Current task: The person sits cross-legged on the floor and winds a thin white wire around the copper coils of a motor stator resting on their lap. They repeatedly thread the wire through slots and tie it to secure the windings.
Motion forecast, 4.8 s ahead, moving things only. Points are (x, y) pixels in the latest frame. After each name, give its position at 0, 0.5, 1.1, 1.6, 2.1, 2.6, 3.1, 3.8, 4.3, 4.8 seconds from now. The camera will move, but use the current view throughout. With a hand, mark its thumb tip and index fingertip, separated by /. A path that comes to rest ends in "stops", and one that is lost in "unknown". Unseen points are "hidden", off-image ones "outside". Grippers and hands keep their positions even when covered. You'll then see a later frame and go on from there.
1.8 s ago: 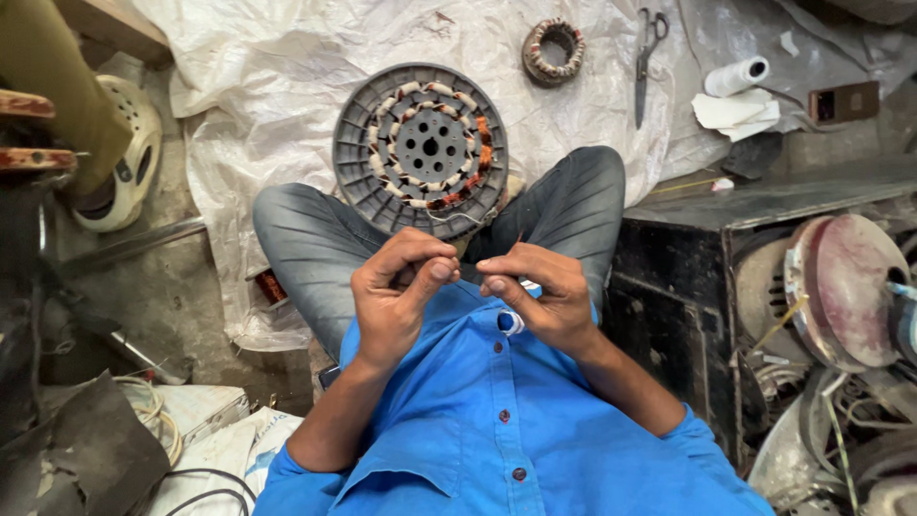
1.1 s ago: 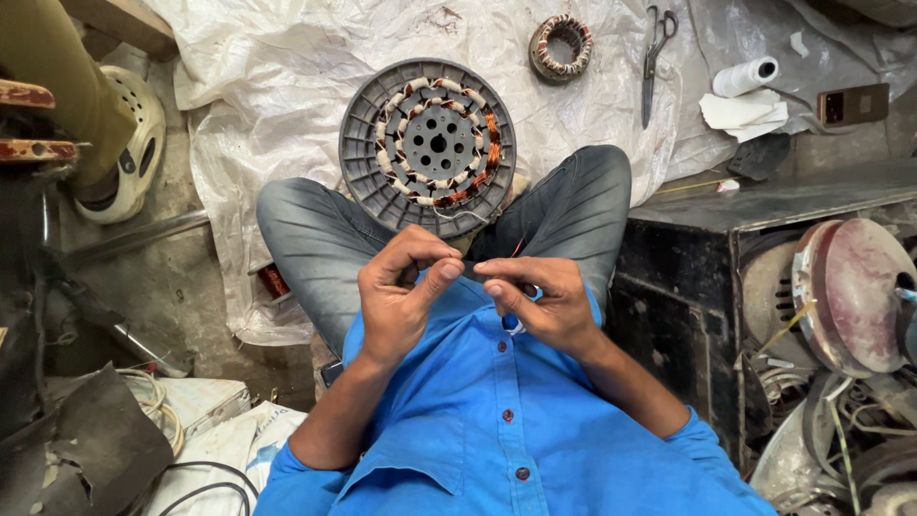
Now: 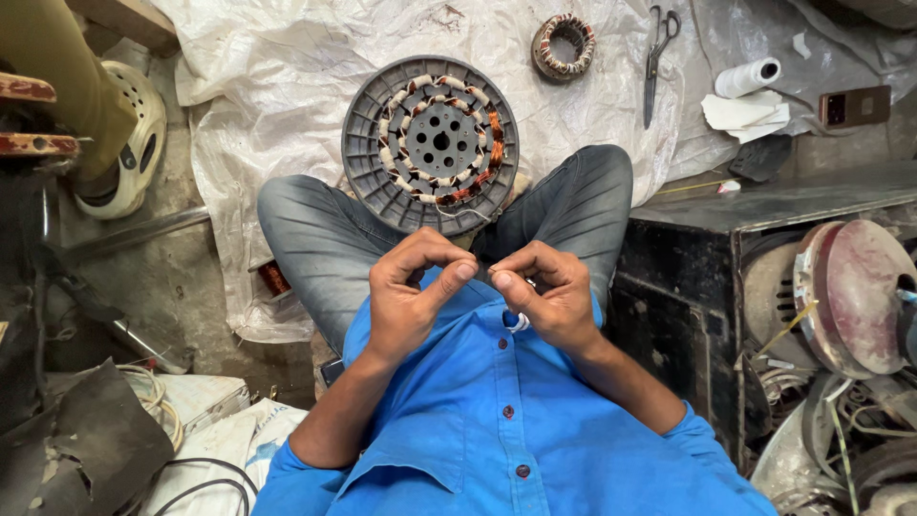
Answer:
thin copper wire needle: (484, 267) (488, 266) (491, 281) (498, 278) (487, 274) (484, 273) (489, 277) (487, 278) (480, 310) (478, 307)
left hand: (471, 270)/(468, 262) (480, 277)/(478, 265) (488, 291)/(482, 281) (490, 290)/(488, 277) (483, 288)/(481, 277) (482, 286)/(478, 275) (479, 284)/(472, 277) (481, 287)/(474, 281) (482, 293)/(484, 288) (469, 302)/(467, 293)
right hand: (503, 279)/(499, 275) (498, 282)/(497, 263) (498, 279)/(501, 274) (507, 275)/(513, 270) (494, 281)/(498, 270) (498, 286)/(495, 270) (502, 281)/(512, 248) (495, 281)/(497, 270) (504, 288)/(502, 289) (510, 297)/(505, 290)

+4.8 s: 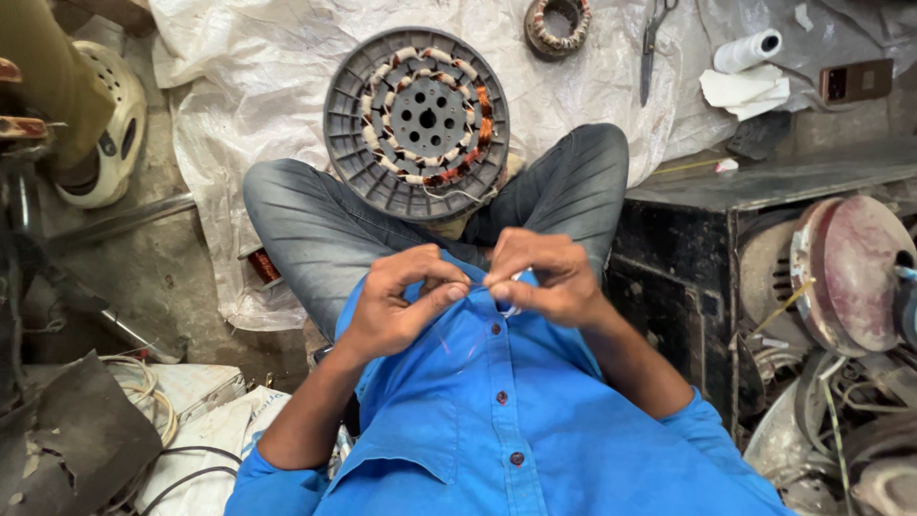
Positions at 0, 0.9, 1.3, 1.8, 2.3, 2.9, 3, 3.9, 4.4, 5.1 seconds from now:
white binding thread: (456, 193) (476, 222) (519, 266) (517, 252) (468, 306) (470, 258) (469, 258) (496, 222) (501, 227) (472, 246)
thin copper wire needle: (470, 298) (496, 271) (485, 263) (468, 260) (468, 304) (455, 283) (455, 280) (456, 273) (425, 255) (461, 277)
left hand: (461, 293)/(459, 284) (490, 280)/(494, 273) (478, 264)/(478, 255) (468, 260)/(467, 252) (462, 286)/(464, 278) (464, 251)/(469, 236) (463, 248)/(468, 233) (460, 273)/(461, 274) (425, 251)/(435, 256) (459, 275)/(465, 275)
right hand: (502, 288)/(498, 281) (518, 277)/(511, 268) (667, 308)/(655, 303) (801, 232)/(756, 245) (562, 218)/(558, 201) (515, 245)/(490, 257) (502, 257)/(487, 256) (497, 255)/(492, 242) (500, 260)/(502, 243) (481, 288)/(482, 273)

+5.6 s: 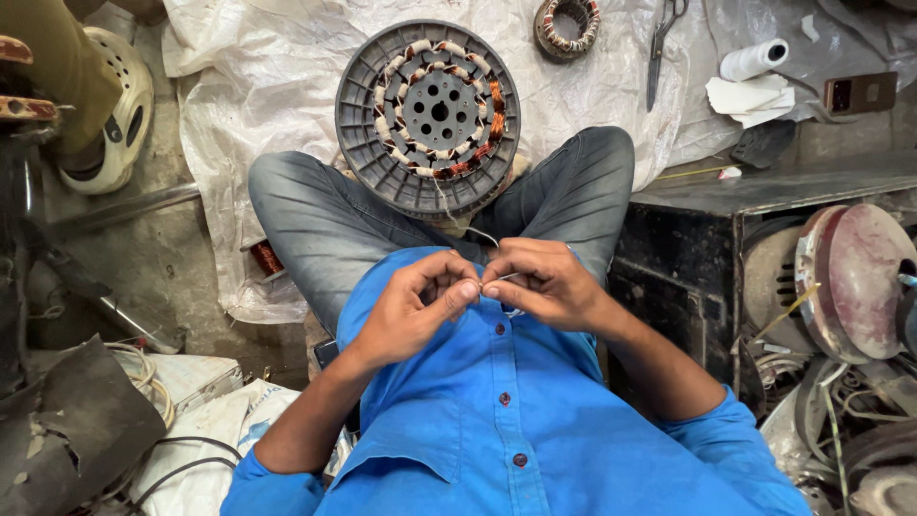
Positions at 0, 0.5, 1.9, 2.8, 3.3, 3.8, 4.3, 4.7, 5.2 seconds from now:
white binding thread: (487, 238) (489, 238) (506, 226) (499, 235) (482, 244) (487, 258) (501, 252) (499, 239) (469, 222)
thin copper wire needle: (474, 287) (478, 281) (480, 259) (432, 246) (438, 260) (469, 267) (452, 285) (417, 261) (437, 265)
left hand: (475, 287)/(476, 289) (465, 294)/(475, 272) (473, 266)/(470, 251) (438, 251)/(441, 255) (439, 263)/(436, 261) (470, 295)/(463, 248) (425, 296)/(431, 276) (364, 283)/(365, 263) (408, 271)/(414, 255)
right hand: (488, 294)/(487, 283) (500, 281)/(494, 271) (491, 262)/(497, 255) (498, 261)/(507, 248) (483, 297)/(475, 288) (500, 271)/(484, 271) (530, 239)/(515, 244) (526, 246)/(526, 230) (468, 283)/(454, 284)

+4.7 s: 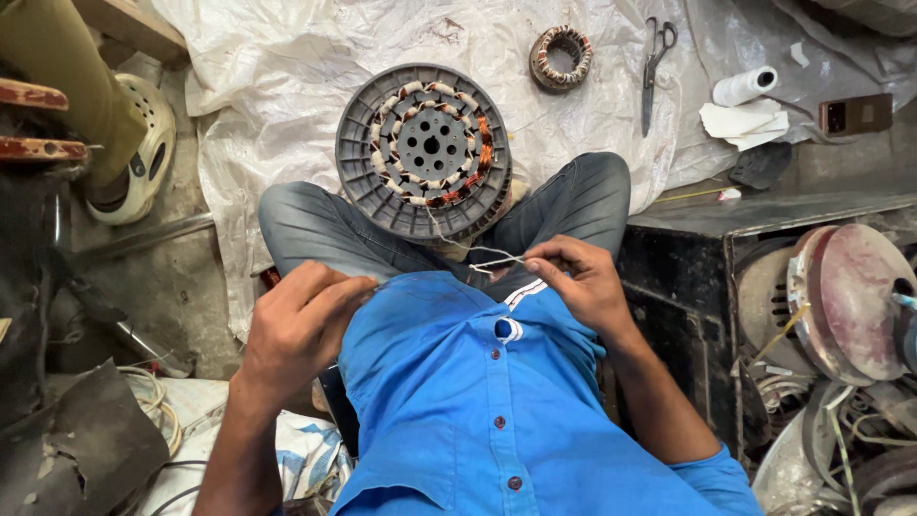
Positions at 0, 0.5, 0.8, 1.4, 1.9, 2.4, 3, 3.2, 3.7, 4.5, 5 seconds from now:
white binding thread: (499, 255) (469, 240) (507, 226) (483, 227) (495, 210) (483, 227) (456, 222) (460, 231) (469, 248) (480, 219) (485, 218)
thin copper wire needle: (418, 277) (437, 280) (436, 278) (432, 264) (443, 258) (466, 239) (474, 235) (475, 241) (459, 249) (450, 233) (434, 246)
left hand: (367, 297)/(367, 278) (408, 286)/(412, 270) (380, 284)/(382, 263) (373, 263)/(372, 250) (391, 267)/(385, 252) (446, 251)/(444, 236) (463, 246)/(459, 233) (466, 245)/(460, 235) (431, 251)/(427, 241) (394, 248)/(388, 233) (384, 261)/(379, 252)
right hand: (524, 261)/(524, 246) (468, 298)/(456, 299) (504, 293)/(497, 288) (507, 280)/(508, 290) (516, 258)/(511, 241) (478, 272)/(472, 234) (490, 236)/(483, 240) (488, 237)/(483, 238) (500, 257)/(500, 243) (519, 230)/(514, 216) (510, 238)/(512, 224)

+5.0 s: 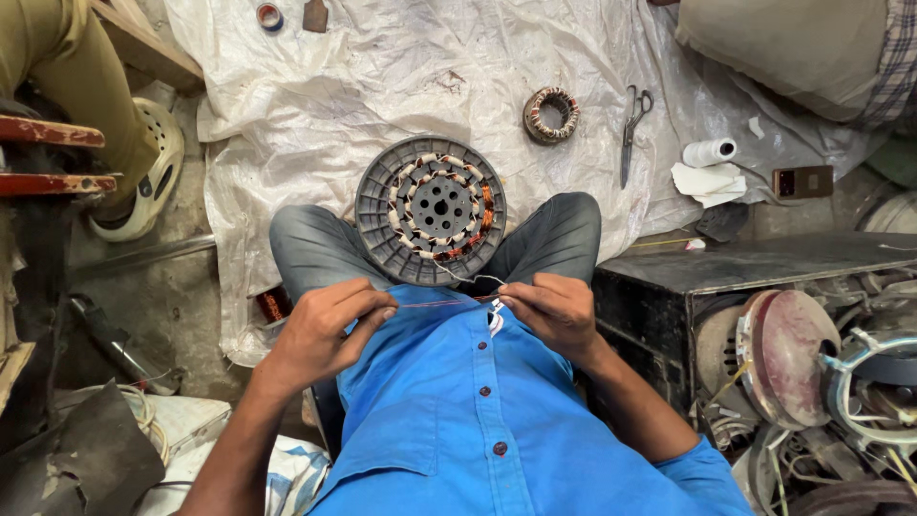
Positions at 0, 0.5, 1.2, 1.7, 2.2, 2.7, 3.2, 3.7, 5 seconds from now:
white binding thread: (483, 278) (491, 276) (470, 288) (463, 278) (474, 285) (455, 280) (438, 282) stops
thin copper wire needle: (437, 302) (433, 296) (458, 309) (455, 312) (471, 294) (456, 252) (450, 250) (452, 241) (452, 240)
left hand: (391, 315)/(388, 307) (387, 314)/(384, 300) (423, 323)/(421, 308) (455, 326)/(452, 310) (455, 295)/(450, 282) (434, 277)/(443, 264) (427, 280)/(425, 272) (425, 271)/(417, 268) (424, 270)/(416, 268)
right hand: (504, 297)/(506, 285) (519, 296)/(522, 292) (513, 314)/(519, 309) (459, 333)/(458, 305) (489, 303)/(495, 290) (481, 249)/(488, 249) (474, 240)/(479, 240) (468, 233)/(473, 233) (469, 232)/(474, 234)

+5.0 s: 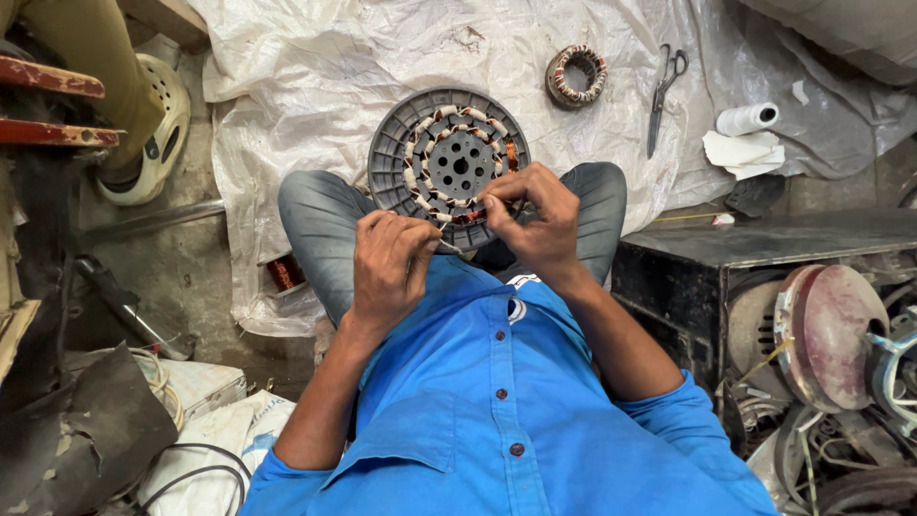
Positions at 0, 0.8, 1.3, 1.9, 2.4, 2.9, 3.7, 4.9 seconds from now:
white binding thread: (450, 247) (464, 253) (465, 256) (484, 310) (446, 269) (455, 251) (452, 268) (446, 263)
thin copper wire needle: (470, 205) (454, 224) (471, 336) (506, 316) (533, 301) (514, 339) (510, 352) hidden
left hand: (440, 236)/(432, 233) (451, 248)/(450, 235) (449, 429)/(449, 423) (470, 346)/(482, 310) (468, 329)/(470, 317) (494, 339)/(495, 323) (445, 225)/(455, 209) (510, 311)/(498, 268)
right hand: (489, 196)/(493, 199) (466, 210)/(464, 189) (501, 249)/(493, 194) (537, 420)/(516, 423) (586, 251)/(580, 231) (452, 270)/(443, 267) (448, 296)/(434, 286) (492, 292)/(499, 280)

